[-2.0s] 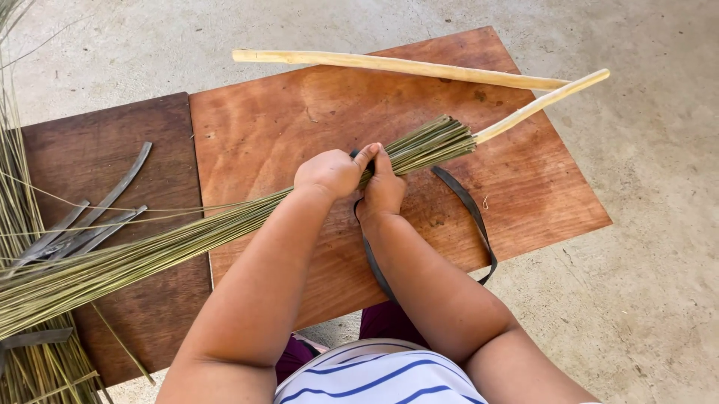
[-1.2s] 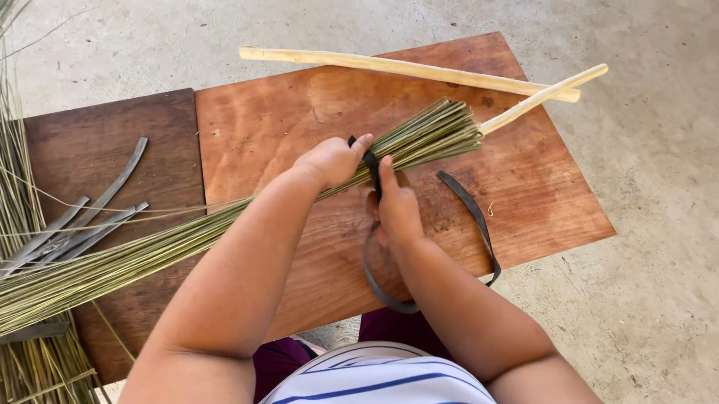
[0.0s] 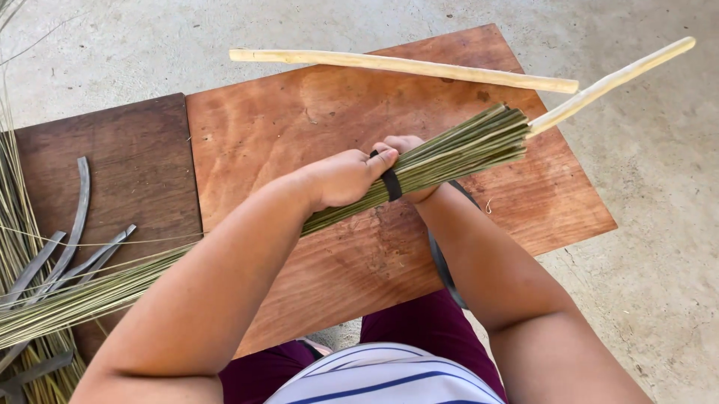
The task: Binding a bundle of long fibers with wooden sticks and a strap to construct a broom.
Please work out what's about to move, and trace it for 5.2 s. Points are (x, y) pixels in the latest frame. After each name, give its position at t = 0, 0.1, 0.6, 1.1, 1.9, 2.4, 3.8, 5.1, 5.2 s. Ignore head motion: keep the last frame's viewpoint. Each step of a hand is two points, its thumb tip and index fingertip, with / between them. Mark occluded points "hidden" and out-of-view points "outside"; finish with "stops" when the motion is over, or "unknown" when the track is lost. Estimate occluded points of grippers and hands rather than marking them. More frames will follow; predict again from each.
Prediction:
bundle of long green fibers on a wooden handle: (320, 219) (324, 216) (331, 210) (241, 247) (259, 245) (254, 225) (200, 235) (186, 192) (186, 192)
long black rubber strap: (438, 258) (434, 251) (423, 221) (430, 231) (393, 108) (388, 126) (386, 122) (411, 131) (425, 138)
left hand: (397, 152)/(376, 185) (398, 146)/(378, 171) (399, 147)/(402, 171) (394, 157)/(389, 169) (387, 142)/(384, 161) (370, 103)/(371, 124) (380, 86)/(373, 125) (363, 62)/(344, 63) (364, 59)/(346, 61)
right hand: (397, 151)/(398, 160) (387, 135)/(389, 148) (374, 142)/(371, 127) (368, 143)/(408, 140) outside unknown

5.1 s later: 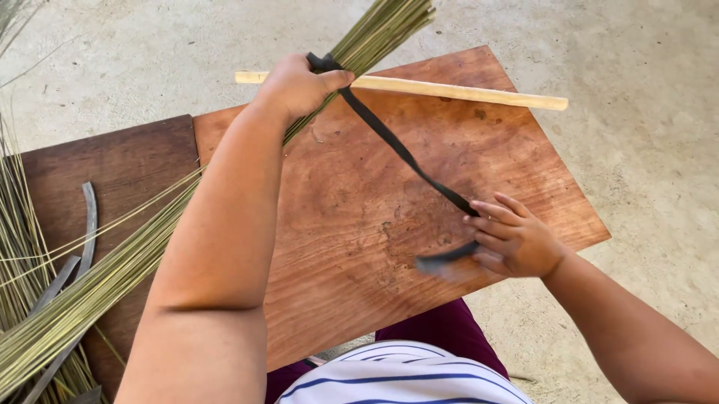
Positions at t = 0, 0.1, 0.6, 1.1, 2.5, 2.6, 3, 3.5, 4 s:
bundle of long green fibers on a wooden handle: (174, 211) (175, 211) (241, 218) (282, 221) (273, 236) (269, 231) (267, 228) (217, 263) (206, 267)
long black rubber strap: (399, 146) (412, 152) (407, 230) (425, 238) (405, 100) (403, 89) (399, 184) (385, 175) (366, 189)
left hand: (351, 81)/(332, 81) (352, 78)/(334, 79) (412, 155)/(383, 145) (451, 169)/(427, 156) (411, 160)/(377, 146) (410, 152)/(375, 138) (394, 146)/(372, 138) (395, 165)/(372, 144) (402, 161)/(384, 156)
right hand: (474, 252)/(471, 232) (486, 240)/(479, 225) (363, 70)/(361, 77) (374, 149)/(381, 149) unknown

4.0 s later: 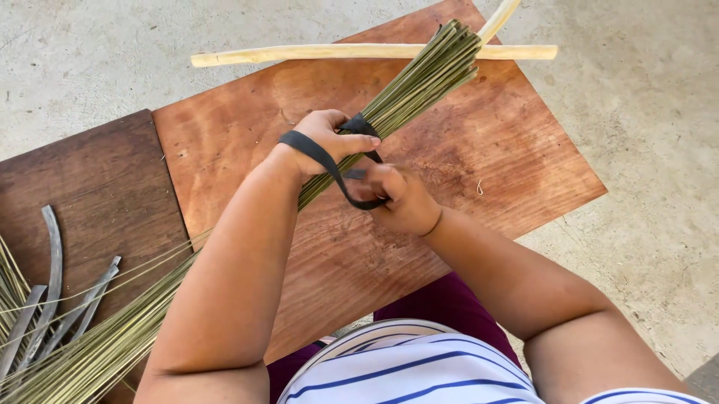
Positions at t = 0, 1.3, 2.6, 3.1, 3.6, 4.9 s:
bundle of long green fibers on a wooden handle: (178, 281) (234, 224) (257, 253) (261, 237) (242, 241) (193, 265)
long black rubber strap: (339, 180) (395, 238) hidden hidden (338, 181) (379, 180)
left hand: (376, 144)/(360, 139) (391, 149)/(367, 123) (385, 192)/(377, 177) (379, 190)/(362, 167) (365, 172)/(345, 162) (355, 176)/(354, 157)
right hand: (361, 195)/(370, 182) (307, 74)/(348, 73) unknown

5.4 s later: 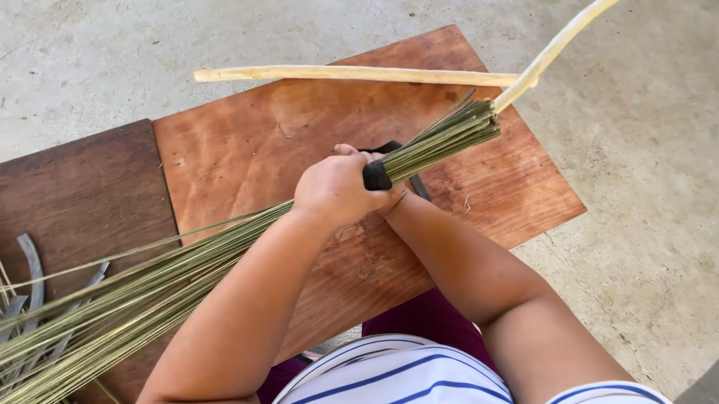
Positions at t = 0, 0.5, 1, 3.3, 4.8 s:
bundle of long green fibers on a wooden handle: (238, 241) (191, 193) (220, 211) (218, 239) (165, 241)
long black rubber strap: (380, 172) (324, 222) (388, 238) hidden (302, 184)
left hand: (388, 197)/(367, 177) (334, 134)/(311, 122) (346, 175)/(343, 167) (320, 166)/(314, 162) (341, 171)/(312, 169)
right hand: (346, 171)/(342, 153) (443, 170)/(453, 159) (321, 150)/(349, 167) unknown

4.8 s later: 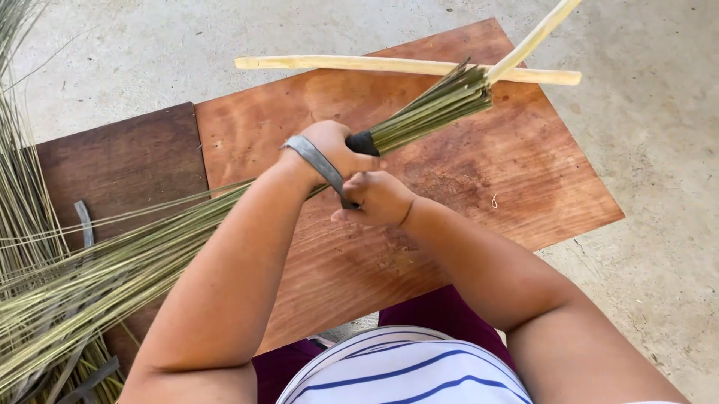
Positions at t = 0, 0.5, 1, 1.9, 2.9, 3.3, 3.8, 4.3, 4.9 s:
bundle of long green fibers on a wooden handle: (208, 221) (198, 189) (210, 183) (229, 226) (239, 258) (218, 234) (171, 208) (177, 227) (179, 202)
long black rubber strap: (335, 177) (349, 191) (337, 259) (365, 146) (350, 132) (327, 155) (334, 155) (324, 137) (314, 170)
left hand: (373, 166)/(345, 163) (336, 131)/(312, 123) (343, 144)/(338, 135) (372, 196)/(367, 183) (348, 192)/(343, 192) (322, 162)/(316, 159) (290, 139)/(282, 130) (346, 150)/(301, 160) (314, 135)/(273, 137)
right hand: (336, 220)/(354, 205) (367, 272)/(359, 268) (356, 88)/(368, 87) (329, 79)/(312, 80) (358, 30)/(342, 35) (369, 53)/(343, 60) (384, 211)/(360, 208) (335, 182)/(320, 179) (456, 118)/(368, 136)

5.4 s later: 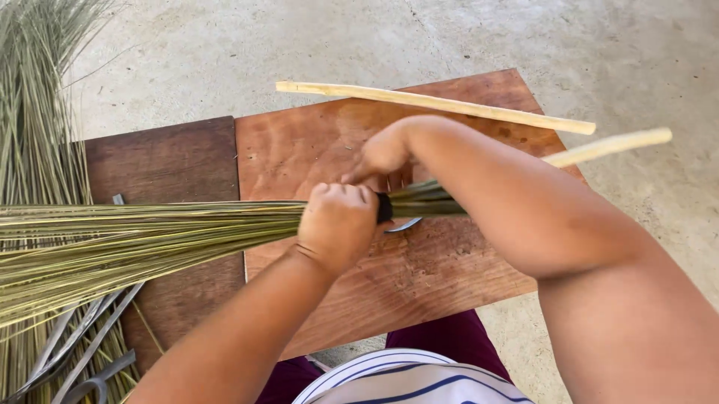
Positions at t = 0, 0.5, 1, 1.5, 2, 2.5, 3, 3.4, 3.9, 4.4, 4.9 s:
bundle of long green fibers on a wooden handle: (242, 227) (249, 247) (277, 287) (268, 246) (232, 200) (185, 190) (201, 223) (227, 201) (244, 203) (248, 210) (251, 224)
long black rubber strap: (385, 210) (375, 185) (390, 178) (381, 172) (357, 156) (342, 146) (363, 162) (354, 164) (383, 188) (411, 209) (355, 164)
left hand: (383, 222)/(361, 202) (401, 229)/(372, 211) (402, 251)/(394, 234) (376, 196)/(372, 193) (343, 133)/(334, 125) (335, 137)/(320, 96) (380, 187)/(358, 162) (359, 180)/(339, 159) (364, 185)/(363, 177) (389, 211)/(392, 191) (371, 202)/(372, 186)
right hand: (340, 156)/(346, 149) (348, 145)/(335, 126) (351, 19)/(332, 17) unknown

